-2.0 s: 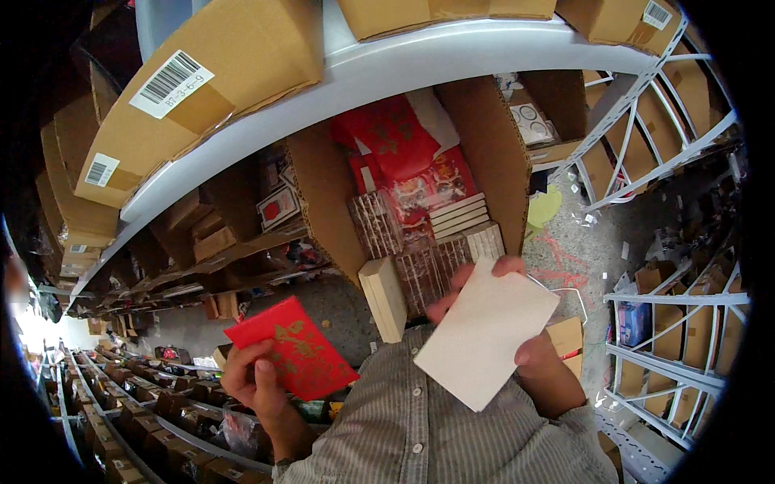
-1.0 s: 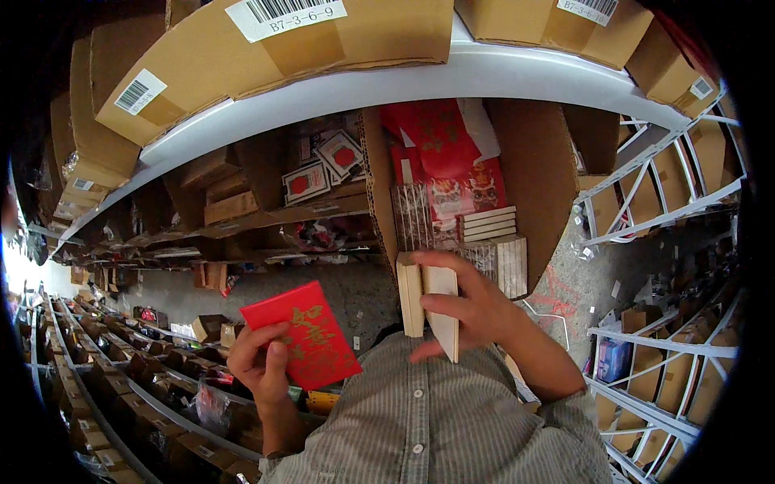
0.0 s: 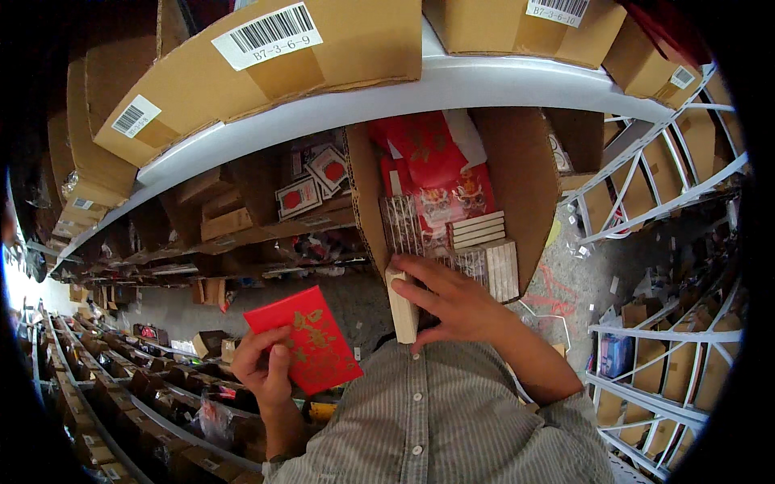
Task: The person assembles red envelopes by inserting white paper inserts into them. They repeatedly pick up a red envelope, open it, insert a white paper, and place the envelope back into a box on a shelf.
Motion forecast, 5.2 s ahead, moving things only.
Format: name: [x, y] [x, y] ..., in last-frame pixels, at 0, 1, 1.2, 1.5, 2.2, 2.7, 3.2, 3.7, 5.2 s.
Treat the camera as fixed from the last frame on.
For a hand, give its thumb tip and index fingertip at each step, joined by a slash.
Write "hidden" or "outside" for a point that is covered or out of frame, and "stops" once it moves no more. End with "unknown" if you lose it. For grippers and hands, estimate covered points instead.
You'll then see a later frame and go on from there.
stack of red envelopes: [305, 340] [296, 331] [295, 318] [301, 306] [283, 338] [450, 365] [501, 312] [492, 332] [290, 316]
red envelope with gold print: [427, 146] [435, 146] [446, 139] [465, 149] [580, 292] [594, 331] [549, 353] [533, 365] [287, 317]
left hand: [282, 345]/[279, 329] [275, 332]/[273, 321] [281, 317]/[279, 309] [282, 306]/[282, 297] [244, 362]/[240, 339] [471, 425]/[435, 375] [495, 362]/[488, 329] [487, 380]/[491, 348] [249, 313]/[201, 286]
right hand: [420, 343]/[392, 282] [454, 159]/[459, 128] [467, 152]/[471, 110] [463, 171]/[481, 121] [634, 291]/[626, 236] [616, 293]/[609, 266] [565, 318]/[568, 297] [545, 342]/[538, 356] [442, 184]/[459, 149]

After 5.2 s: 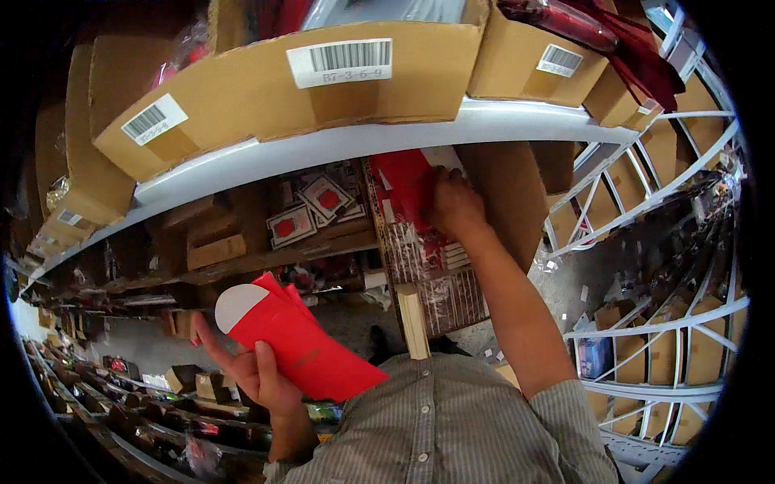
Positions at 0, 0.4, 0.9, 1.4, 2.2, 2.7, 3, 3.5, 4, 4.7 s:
stack of red envelopes: [300, 344] [305, 337] [327, 368] [307, 376] [277, 335] [271, 339] [285, 356] [435, 406] [468, 441] [297, 383]
red envelope with gold print: [408, 181] [439, 198] [329, 361] [301, 377] [274, 337] [266, 342] [277, 358] hidden hidden [290, 385]
white paper card: hidden hidden [419, 166] [419, 166] [403, 171] [401, 172] [478, 258] [460, 351] [482, 369] [479, 333]
left hand: [259, 343]/[201, 317] [265, 344]/[211, 318] [277, 388]/[241, 346] [272, 394]/[259, 363] [245, 338]/[237, 312] [241, 343]/[229, 316] [258, 358]/[241, 323] [437, 415]/[428, 390] [462, 440]/[465, 417] [261, 391]/[244, 366]
right hand: [427, 210]/[442, 177] [462, 222]/[469, 216] [425, 359]/[429, 340] [453, 242]/[455, 221] [414, 140]/[412, 124] [439, 188]/[429, 168] [511, 267]/[506, 255] [490, 333]/[494, 326] [485, 396]/[483, 339] [473, 385]/[498, 312]

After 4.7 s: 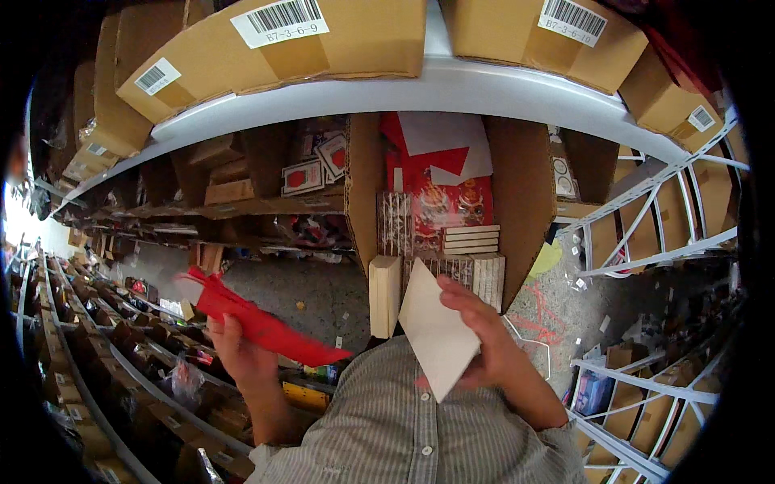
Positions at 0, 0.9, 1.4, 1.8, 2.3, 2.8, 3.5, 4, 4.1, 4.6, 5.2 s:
stack of red envelopes: [260, 324] [262, 303] [265, 300] [269, 299] [264, 295] [257, 292] [260, 305] [272, 296] [278, 294] [300, 295] [277, 309]
red envelope with gold print: [258, 325] [260, 305] [263, 302] [266, 301] [262, 296] [256, 293] [258, 306] [270, 297] [275, 296] [298, 297] hidden
white paper card: [436, 329] [395, 310] hidden hidden hidden hidden hidden hidden hidden hidden hidden
red envelope with gold print: [430, 162] [430, 162] [430, 162] [430, 162] [418, 158] [417, 149] [422, 146] [473, 198] [472, 221] [420, 379] [281, 309]
left hand: [224, 322]/[217, 296] [236, 301]/[232, 276] [238, 301]/[233, 271] [239, 302]/[236, 272] [232, 293]/[229, 270] [227, 290]/[226, 270] [230, 303]/[228, 281] [248, 296]/[245, 272] [254, 295]/[249, 271] [278, 298]/[271, 271] [241, 313]/[241, 286]
right hand: [425, 383]/[460, 312] [397, 353]/[390, 261] [397, 351]/[383, 269] [389, 345]/[381, 264] [432, 152]/[432, 127] [438, 146]/[442, 138] [429, 154]/[427, 136] [512, 202]/[516, 181] [522, 215]/[530, 178] [416, 356]/[418, 336] [428, 253]/[424, 241]

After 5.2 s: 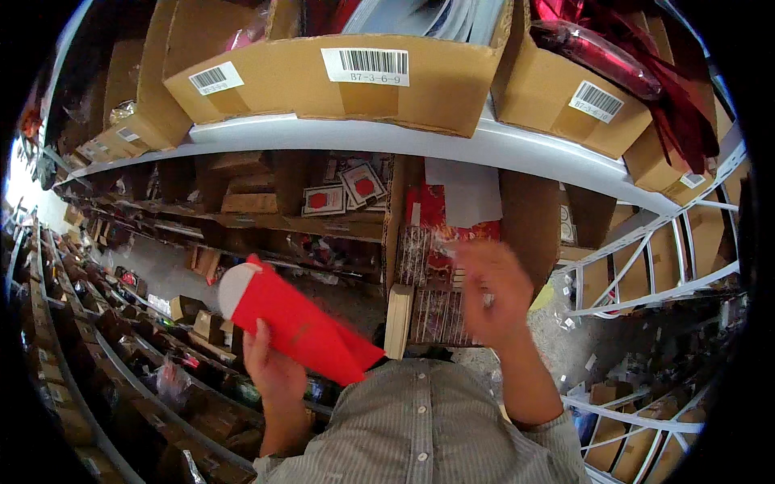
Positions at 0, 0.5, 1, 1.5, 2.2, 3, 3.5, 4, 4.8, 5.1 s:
stack of red envelopes: [297, 321] [288, 290] [277, 283] [277, 284] [272, 292] [246, 311] [261, 291] [324, 311] [372, 334] [369, 305]
red envelope with gold print: [298, 322] [290, 290] [279, 284] [280, 285] [274, 293] [248, 312] [264, 291] [324, 312] hidden hidden
red envelope with gold print: hidden hidden hidden hidden hidden hidden [492, 224] [473, 326] [404, 343] [366, 310]
large white paper sheet: [465, 191] [465, 191] [457, 180] [464, 178] [462, 173] [449, 181] [471, 193] stops
left hand: [261, 321]/[262, 294] [251, 286]/[260, 267] [242, 277]/[252, 258] [243, 277]/[252, 259] [237, 284]/[247, 265] [211, 309]/[220, 287] [224, 290]/[227, 265] [297, 317]/[295, 283] [421, 373]/[423, 316] [342, 320]/[340, 272]
right hand: [451, 284]/[448, 273] [455, 230]/[461, 206] [460, 209]/[470, 197] [456, 204]/[460, 203] [457, 192]/[465, 183] [485, 106]/[477, 105] [495, 251]/[502, 241] [502, 330]/[504, 285] [404, 383]/[428, 343] [445, 372]/[469, 309]

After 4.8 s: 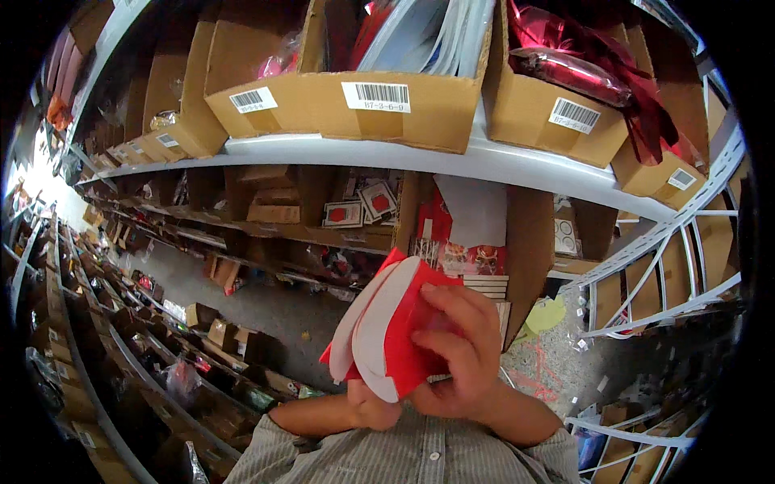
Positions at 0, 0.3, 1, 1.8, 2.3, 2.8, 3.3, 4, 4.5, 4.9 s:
stack of red envelopes: [373, 321] [373, 300] [352, 344] [351, 357] [413, 342] [468, 358] [484, 367] [497, 361] [519, 371] [523, 376]
red envelope with gold print: [400, 329] [370, 305] hidden hidden hidden hidden hidden hidden hidden hidden
left hand: [414, 356]/[417, 306] [348, 310]/[349, 272] [306, 351]/[308, 307] [394, 418]/[351, 291] [366, 348]/[397, 303] [452, 359]/[497, 305] [476, 371]/[502, 325] [497, 377]/[483, 330] [476, 375]/[487, 362] [506, 381]/[504, 362]
right hand: [400, 369]/[420, 328] [438, 362]/[457, 301] [411, 380]/[420, 362] [392, 429]/[408, 373] [463, 433]/[436, 400] [533, 366]/[464, 398] [540, 370]/[469, 392] [527, 361]/[523, 354] [537, 367]/[533, 361] [541, 371]/[537, 364]

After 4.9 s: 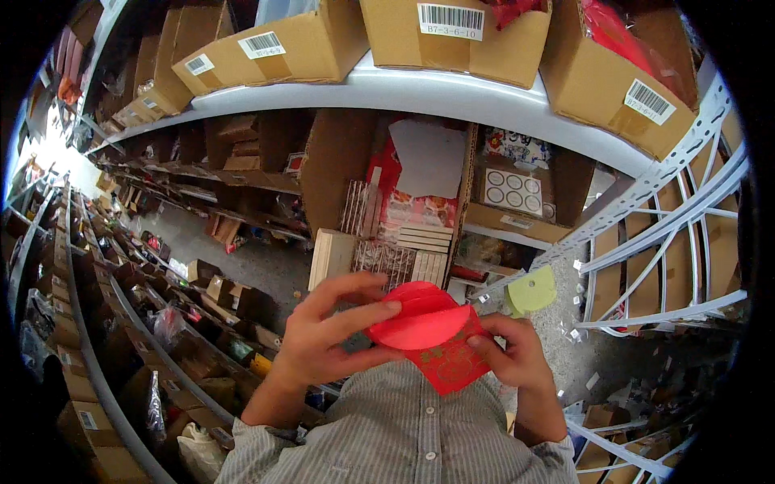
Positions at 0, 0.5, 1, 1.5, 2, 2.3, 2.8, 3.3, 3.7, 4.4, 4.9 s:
stack of red envelopes: [434, 338] [445, 319] [437, 329] [430, 326] [430, 316] [435, 332] [415, 343] [427, 353] [440, 361] [448, 394] [462, 341]
left hand: [394, 332]/[388, 306] [397, 367]/[394, 361] [429, 358]/[435, 338] [417, 361]/[434, 346] [410, 346]/[406, 339] [407, 327]/[405, 277] [408, 394]/[416, 293] [431, 389]/[443, 303] [422, 395]/[453, 333] [426, 412]/[463, 380] [393, 338]/[390, 308]
right hand: [472, 341]/[469, 331] [483, 338]/[482, 330] [493, 342]/[488, 331] [492, 341]/[488, 323] [489, 340]/[486, 329] [476, 351]/[478, 344] [452, 359]/[450, 342] [402, 411]/[439, 313] [411, 404]/[430, 318] [486, 398]/[453, 380] [525, 352]/[521, 335]

